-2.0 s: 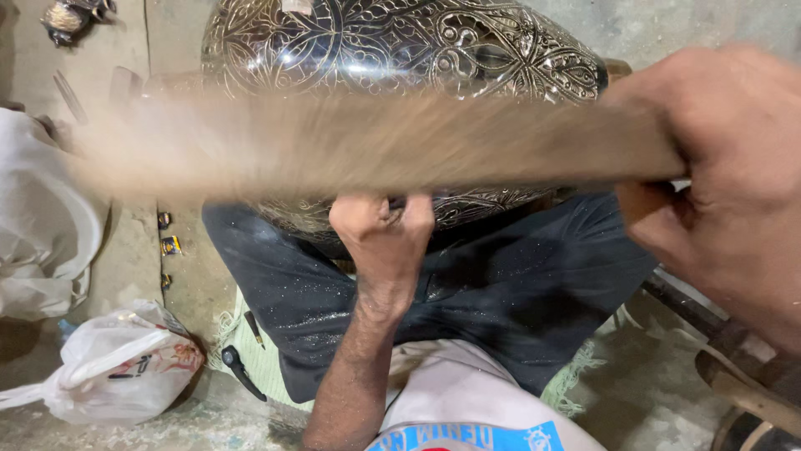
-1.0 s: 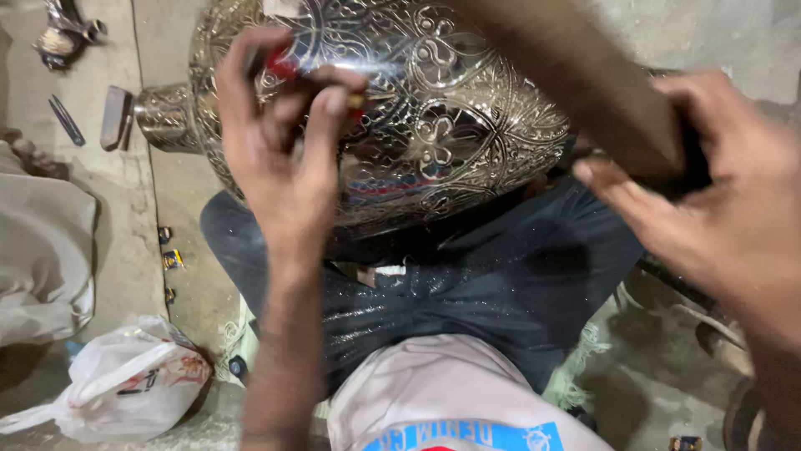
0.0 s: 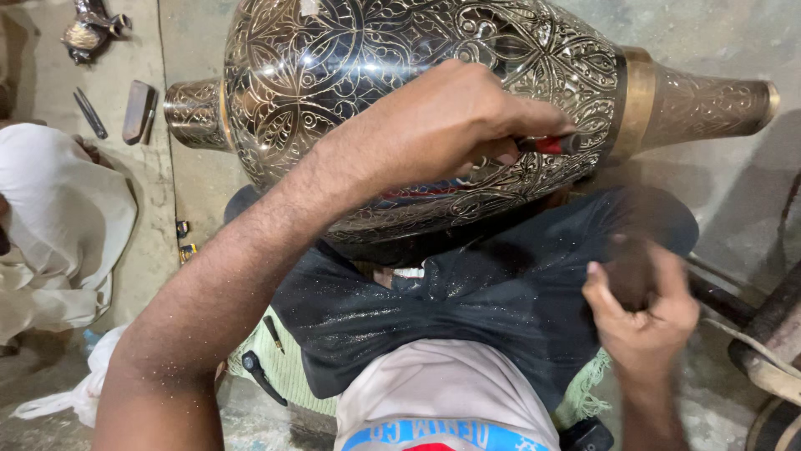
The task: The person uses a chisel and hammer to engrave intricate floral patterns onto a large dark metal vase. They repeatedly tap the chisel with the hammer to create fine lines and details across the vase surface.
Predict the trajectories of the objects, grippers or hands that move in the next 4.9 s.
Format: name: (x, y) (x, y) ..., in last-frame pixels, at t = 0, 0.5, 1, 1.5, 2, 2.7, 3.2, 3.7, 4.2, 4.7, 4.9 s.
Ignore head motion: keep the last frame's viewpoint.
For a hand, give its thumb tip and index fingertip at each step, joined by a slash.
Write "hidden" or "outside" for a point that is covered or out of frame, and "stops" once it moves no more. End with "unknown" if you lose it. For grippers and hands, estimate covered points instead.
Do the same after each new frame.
wooden mallet stick: (657, 200) (708, 173) (725, 175) (701, 142) (647, 140) (742, 83) (603, 115) (701, 82) (672, 115) (623, 107) (611, 110)
red-banded chisel: (546, 145) (538, 138) (541, 114) (544, 126) (539, 127) (518, 114) (509, 116) (495, 112) (486, 114) (469, 114) (466, 113)
left hand: (520, 131)/(577, 114) (509, 149)/(557, 112) (517, 135)/(563, 76) (518, 142)/(561, 94) (510, 146)/(549, 102) (504, 133)/(527, 92) (489, 134)/(514, 102) (481, 136)/(497, 84) (468, 138)/(481, 97) (457, 137)/(461, 100) (458, 134)/(455, 95)
right hand: (587, 266)/(619, 243) (612, 250)/(642, 235) (635, 257)/(664, 221) (607, 248)/(622, 237) (631, 234)/(650, 221) (629, 214)/(653, 203) (640, 222)/(656, 186) (642, 190)/(673, 168) (665, 184)/(664, 162) (648, 186)/(676, 150) (638, 178)/(661, 157)

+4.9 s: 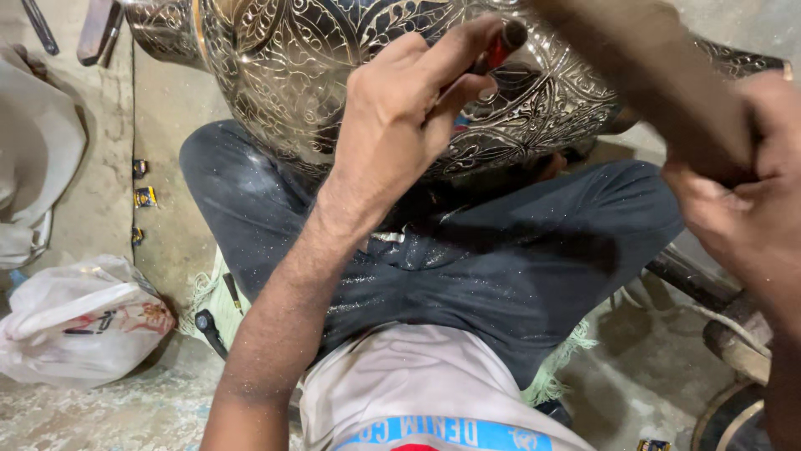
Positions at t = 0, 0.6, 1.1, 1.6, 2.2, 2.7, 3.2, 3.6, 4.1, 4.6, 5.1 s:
wooden mallet stick: (651, 78) (606, 68) (641, 63) (649, 65) (526, 67) (491, 93) (377, 159) (431, 144) (387, 228) (481, 153) (465, 191)
red-banded chisel: (497, 50) (472, 57) (455, 61) (445, 61) hidden hidden (414, 103) (416, 115) (417, 129) (440, 119) (437, 138)
left hand: (480, 81)/(490, 21) (452, 79)/(467, 26) (453, 80)/(448, 38) (448, 75)/(432, 37) (438, 89)/(422, 99) (426, 114)/(421, 108) (427, 146)/(420, 103) (443, 126)/(434, 102) (449, 117)/(429, 109) (455, 117)/(429, 106) (471, 122)/(450, 112)
right hand: (668, 160)/(699, 136) (668, 135)/(665, 105) (653, 125)/(666, 77) (656, 125)/(668, 69) (655, 125)/(672, 61) (627, 123)/(634, 75) (614, 131)/(589, 88) (640, 151)/(619, 112) (611, 190)/(607, 133) (635, 159)/(600, 112) (616, 185)/(618, 151)

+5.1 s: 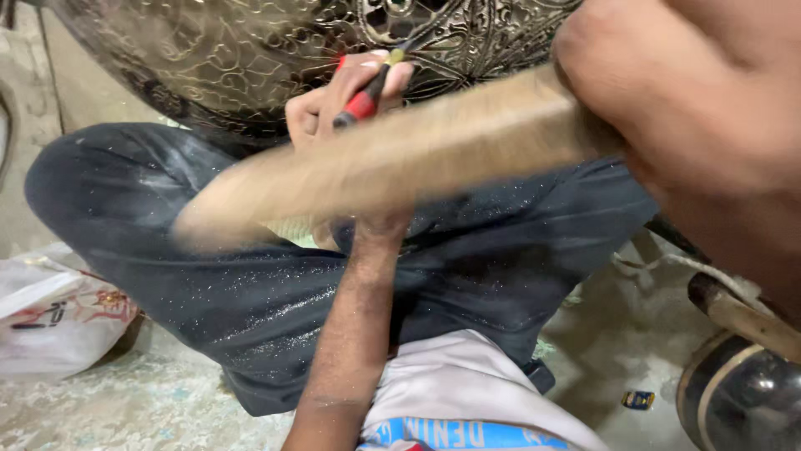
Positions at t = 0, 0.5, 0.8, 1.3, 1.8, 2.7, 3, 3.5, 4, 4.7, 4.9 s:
wooden mallet stick: (400, 160) (426, 40) outside (776, 225) (709, 156) outside (684, 32) outside (683, 47) (770, 138) (757, 129)
red-banded chisel: (368, 95) (255, 122) (131, 9) outside outside outside outside outside outside (643, 7) (626, 24)
left hand: (409, 70)/(378, 60) (309, 88)/(262, 88) (197, 27)/outside outside outside outside outside outside outside (612, 16)/outside (597, 19)/outside
right hand: (584, 135)/(584, 90) (670, 99)/(688, 79) (687, 104)/(728, 86) (617, 180)/(645, 180) (602, 237)/(605, 213) (682, 145)/(732, 98) (658, 157)/(683, 135) (655, 147)/(680, 138) (628, 159)/(651, 147) (596, 165)/(620, 165) (589, 170)/(617, 169)

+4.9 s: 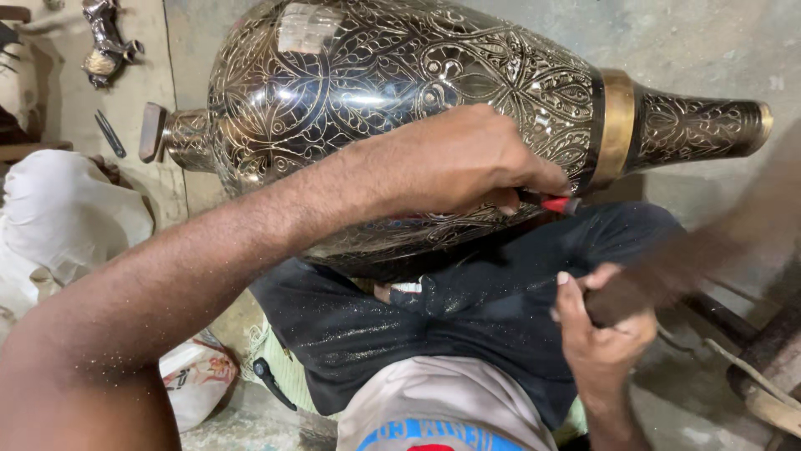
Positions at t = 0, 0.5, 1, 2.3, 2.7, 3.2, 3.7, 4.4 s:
wooden mallet stick: (695, 257) (595, 224) (668, 240) (671, 313) (660, 297) (621, 271) (614, 260) (694, 306)
red-banded chisel: (548, 202) (540, 205) (539, 217) (528, 229) (526, 232) (524, 233) (525, 232) (523, 223)
left hand: (528, 198)/(569, 186) (515, 213)/(567, 196) (509, 220)/(545, 206) (493, 230)/(542, 224) (491, 232)/(538, 225) (492, 231)/(529, 227) (487, 233)/(524, 226) (492, 220)/(523, 209)
right hand: (563, 279)/(584, 280) (541, 284)/(561, 286) (531, 283)/(553, 284) (520, 278)/(526, 293) (515, 281)/(523, 293) (518, 282)/(541, 291) (515, 281)/(535, 289) (525, 283)/(534, 294)

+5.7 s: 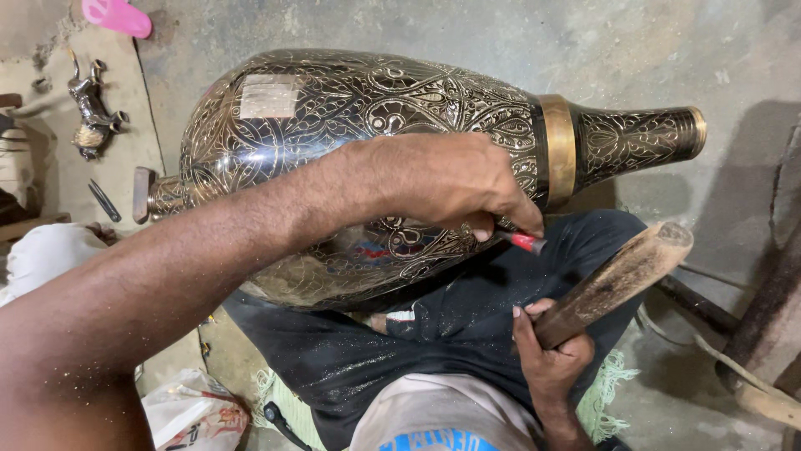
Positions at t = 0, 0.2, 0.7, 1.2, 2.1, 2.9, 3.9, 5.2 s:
wooden mallet stick: (613, 286) (631, 306) (572, 260) (664, 299) (574, 252) (574, 242) (661, 230) (597, 213)
red-banded chisel: (518, 239) (518, 243) (511, 243) (511, 246) (506, 234) (502, 213) (494, 202) (478, 203)
left hand: (491, 244)/(545, 235) (489, 243)/(535, 238) (482, 247)/(522, 238) (480, 240)/(521, 230) (477, 238)/(523, 221) (473, 224)/(509, 200) (466, 213)/(503, 188) (454, 216)/(485, 187)
right hand: (517, 311)/(528, 311) (520, 307)/(529, 308) (514, 300)/(525, 309) (522, 297)/(529, 304) (524, 298)/(535, 300) (547, 292)/(560, 293) (561, 277)/(582, 273) (551, 263)/(570, 259)

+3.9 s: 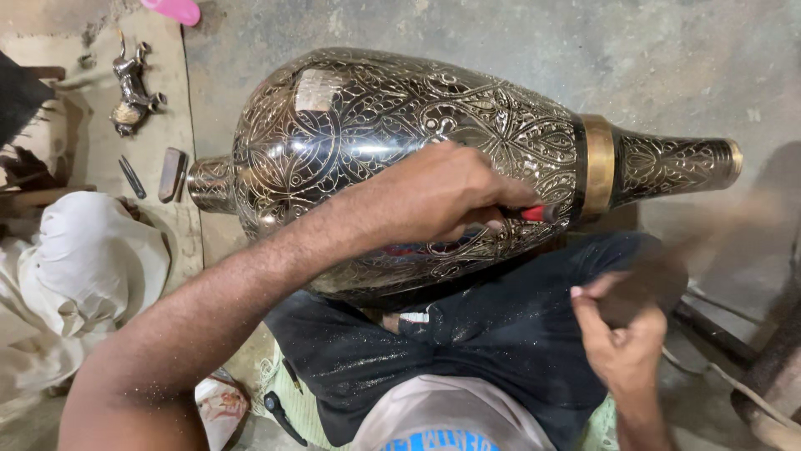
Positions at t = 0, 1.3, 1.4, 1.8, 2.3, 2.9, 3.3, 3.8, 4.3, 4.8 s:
wooden mallet stick: (676, 257) (616, 236) (635, 230) (585, 238) (657, 271) (519, 345) (511, 381) stops
red-banded chisel: (531, 213) (516, 212) (513, 215) (511, 218) (509, 225) (131, 144) (173, 283) (232, 287) (186, 285) hidden
left hand: (502, 220)/(540, 200) (491, 222)/(524, 198) (491, 220)/(522, 199) (479, 212)/(520, 200) (481, 217)/(512, 208) (174, 157)/(152, 144) (201, 271)/(185, 280) (252, 288)/(240, 282) (197, 271)/(198, 275) (157, 183)/(184, 166)
right hand: (580, 292)/(601, 290) (573, 277)/(592, 275) (567, 281)/(583, 276) (559, 284)/(575, 281) (555, 292)/(573, 291) (540, 399)/(546, 359) (549, 431)/(556, 400) (618, 306)/(613, 265) (765, 233)/outside outside/(796, 102)

